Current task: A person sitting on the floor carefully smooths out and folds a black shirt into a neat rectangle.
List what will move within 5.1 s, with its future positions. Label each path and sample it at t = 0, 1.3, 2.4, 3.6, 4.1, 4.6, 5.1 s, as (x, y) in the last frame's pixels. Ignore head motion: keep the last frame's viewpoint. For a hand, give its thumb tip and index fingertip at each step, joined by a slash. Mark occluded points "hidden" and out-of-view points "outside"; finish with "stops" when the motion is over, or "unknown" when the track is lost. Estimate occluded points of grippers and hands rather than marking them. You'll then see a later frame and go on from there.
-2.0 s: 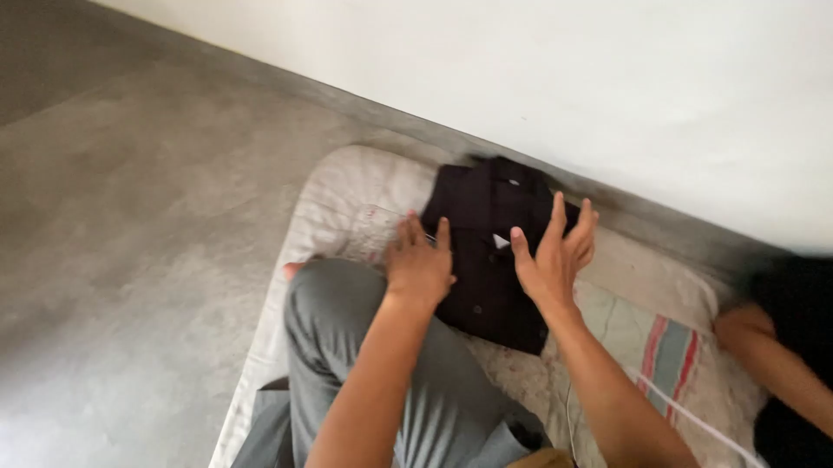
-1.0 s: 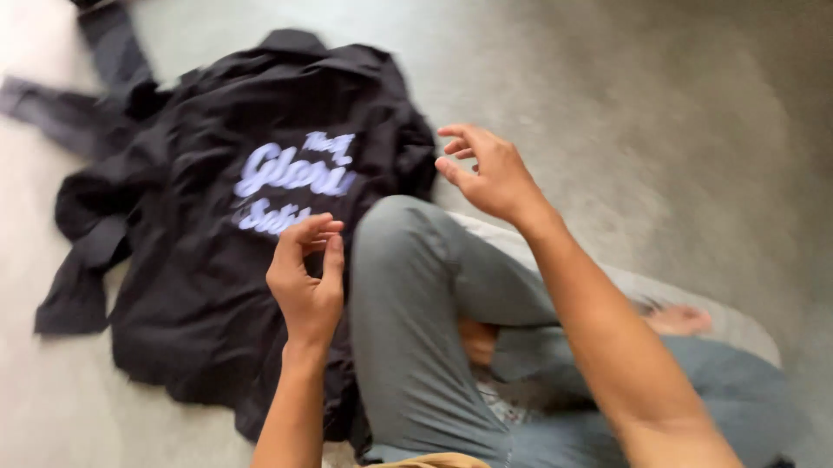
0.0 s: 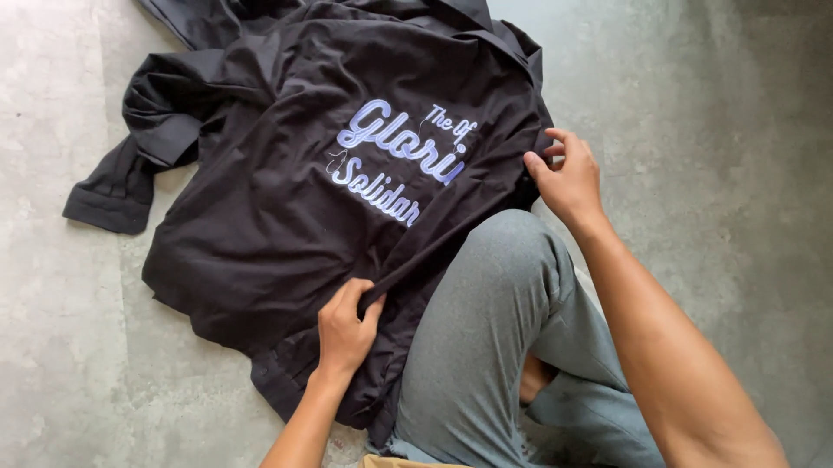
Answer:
black long-sleeved shirt with white lettering: (345, 189) (348, 213) (349, 211) (373, 149) (671, 177) (686, 267) (649, 249)
left hand: (384, 296)/(377, 293) (431, 356)/(436, 360) (396, 302)/(387, 276) (310, 275)/(300, 246) (591, 162)/(639, 142) (584, 259)/(581, 266) (614, 193)/(602, 150)
right hand: (528, 160)/(547, 136) (506, 191)/(525, 121) (549, 176)/(530, 134) (668, 263)/(661, 211) outside (802, 397)/(800, 390) (812, 349)/(832, 343)

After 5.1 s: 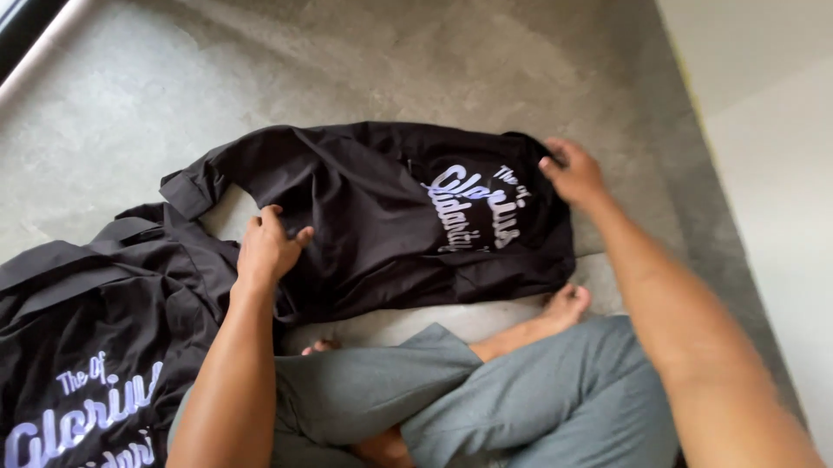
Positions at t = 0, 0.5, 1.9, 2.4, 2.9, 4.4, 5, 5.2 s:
black long-sleeved shirt with white lettering: (391, 218) (404, 210) (415, 173) (421, 193) (413, 193) stops
left hand: (310, 230)/(273, 211) (284, 216)/(273, 220) (382, 226)/(362, 202) (347, 322)/(332, 283) (360, 319)/(361, 290) (357, 286)/(348, 267) (346, 303)/(352, 259) (347, 300)/(357, 264)
right hand: (547, 155)/(556, 134) (549, 129)/(565, 119) (490, 211)/(478, 195) (505, 275)/(495, 248) (467, 289)/(460, 260) (492, 273)/(473, 276) (483, 254)/(492, 211) (477, 276)/(464, 219)

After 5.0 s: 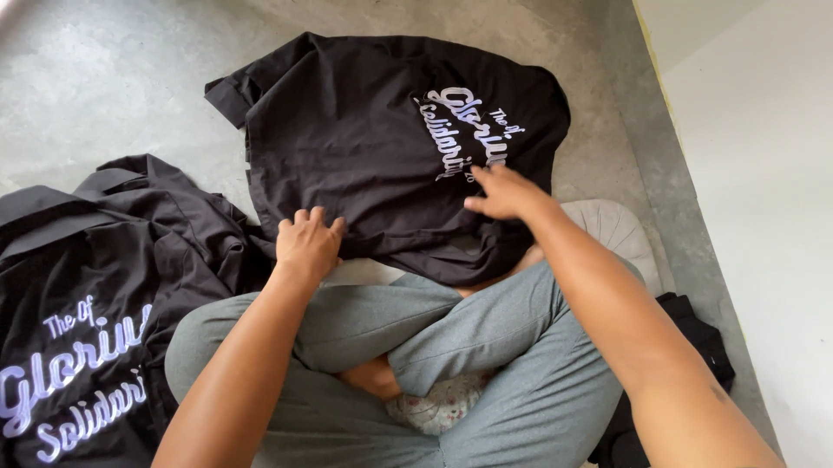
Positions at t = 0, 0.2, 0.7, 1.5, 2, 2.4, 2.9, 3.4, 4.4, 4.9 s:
black long-sleeved shirt with white lettering: (393, 149) (399, 150) (404, 139) (399, 152) (405, 154) (411, 152) (413, 158) (407, 157) (410, 157) (414, 152)
left hand: (338, 259)/(343, 220) (338, 253)/(348, 223) (338, 242)/(345, 232) (356, 269)/(342, 235) (359, 255)/(345, 220) (342, 274)/(342, 222) (336, 258)/(344, 228) (335, 249)/(340, 225) (360, 275)/(337, 227) (358, 225)/(345, 189)
right hand: (464, 211)/(471, 174) (459, 233)/(446, 181) (448, 232)/(445, 182) (449, 204)/(457, 189) (439, 206)/(450, 175) (463, 190)/(475, 158) (462, 203)/(482, 163) (497, 162)/(512, 141) (577, 203)/(573, 198) (538, 181)/(552, 149)

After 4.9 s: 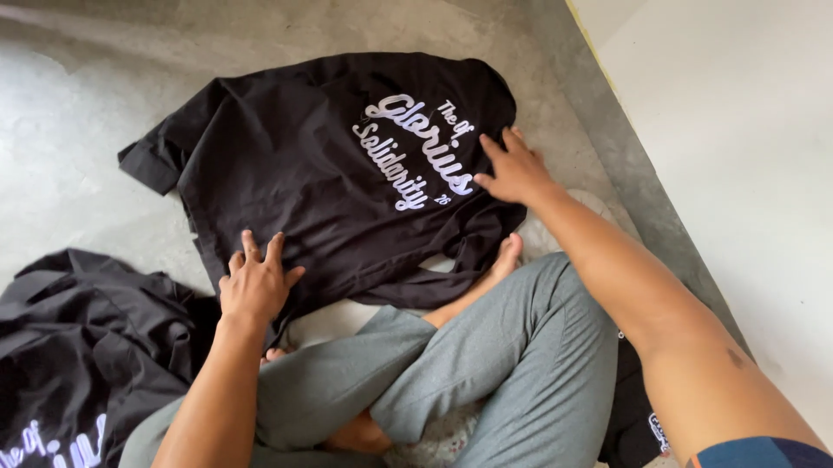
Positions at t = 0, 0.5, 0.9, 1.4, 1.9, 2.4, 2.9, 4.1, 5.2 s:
left hand: (297, 270)/(274, 234) (291, 233)/(258, 207) (298, 232)/(260, 206) (384, 234)/(369, 186) (409, 168)/(402, 132) (402, 166)/(379, 119) (287, 215)/(255, 184) (311, 227)/(289, 194) (316, 224)/(292, 192)
right hand: (476, 181)/(484, 142) (473, 184)/(481, 148) (467, 190)/(478, 144) (430, 226)/(429, 179) (440, 217)/(431, 174) (432, 231)/(426, 170) (430, 234)/(420, 170) (427, 235)/(420, 171) (481, 147)/(496, 105)

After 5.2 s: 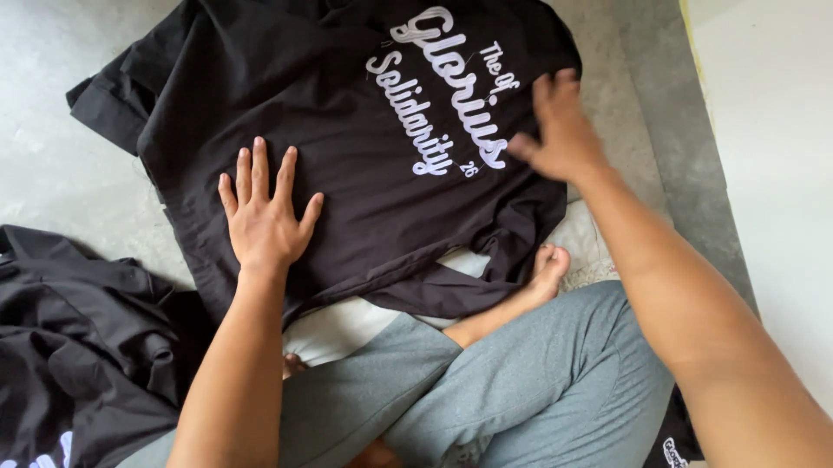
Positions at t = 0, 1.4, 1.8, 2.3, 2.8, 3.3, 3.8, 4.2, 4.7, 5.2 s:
black long-sleeved shirt with white lettering: (351, 146) (350, 143) (351, 140) (351, 128) (353, 136) (355, 143) (380, 170) (376, 170) (373, 163) (375, 161)
left hand: (322, 198)/(293, 152) (319, 193)/(290, 146) (320, 191)/(289, 145) (318, 191)/(286, 144) (323, 190)/(291, 141) (312, 198)/(283, 150) (324, 350)/(308, 307) (312, 296)/(308, 290) (307, 311)/(312, 302) (289, 302)/(294, 293)
right hand: (533, 120)/(561, 67) (575, 139)/(575, 141) (595, 104)/(597, 110) (472, 168)/(475, 113) (486, 165)/(497, 107) (482, 167)/(498, 110) (509, 246)/(509, 209) (475, 307)/(479, 275) (486, 269)/(485, 211) (500, 225)/(491, 215)

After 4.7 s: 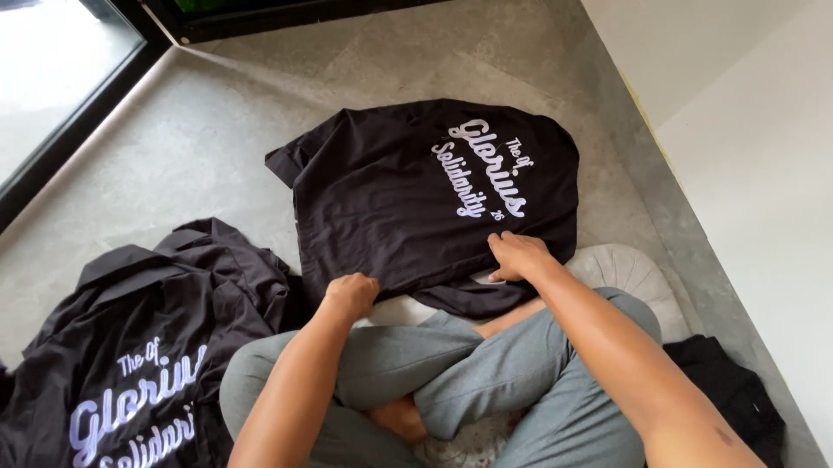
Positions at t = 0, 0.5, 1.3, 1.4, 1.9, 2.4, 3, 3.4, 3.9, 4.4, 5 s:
black long-sleeved shirt with white lettering: (423, 202) (425, 200) (412, 186) (409, 182) (411, 181) (415, 180) (412, 179) (412, 180) (414, 181) (409, 177) (406, 184)
left hand: (366, 297)/(369, 298) (355, 292)/(359, 292) (297, 268)/(295, 255) (295, 269)/(298, 258) (286, 255)/(286, 258) (290, 271)/(285, 256) (286, 261)/(282, 258) (302, 265)/(291, 257) (302, 255)/(298, 251) (289, 254)/(288, 253) (287, 259)/(284, 246)
right hand: (494, 279)/(495, 244) (502, 246)/(498, 243) (497, 236)/(487, 230) (493, 237)/(481, 232) (485, 266)/(482, 228) (474, 295)/(479, 276) (505, 233)/(484, 234) (484, 259)/(475, 258) (488, 265)/(490, 229) (506, 213)/(499, 205) (509, 184)/(514, 159)

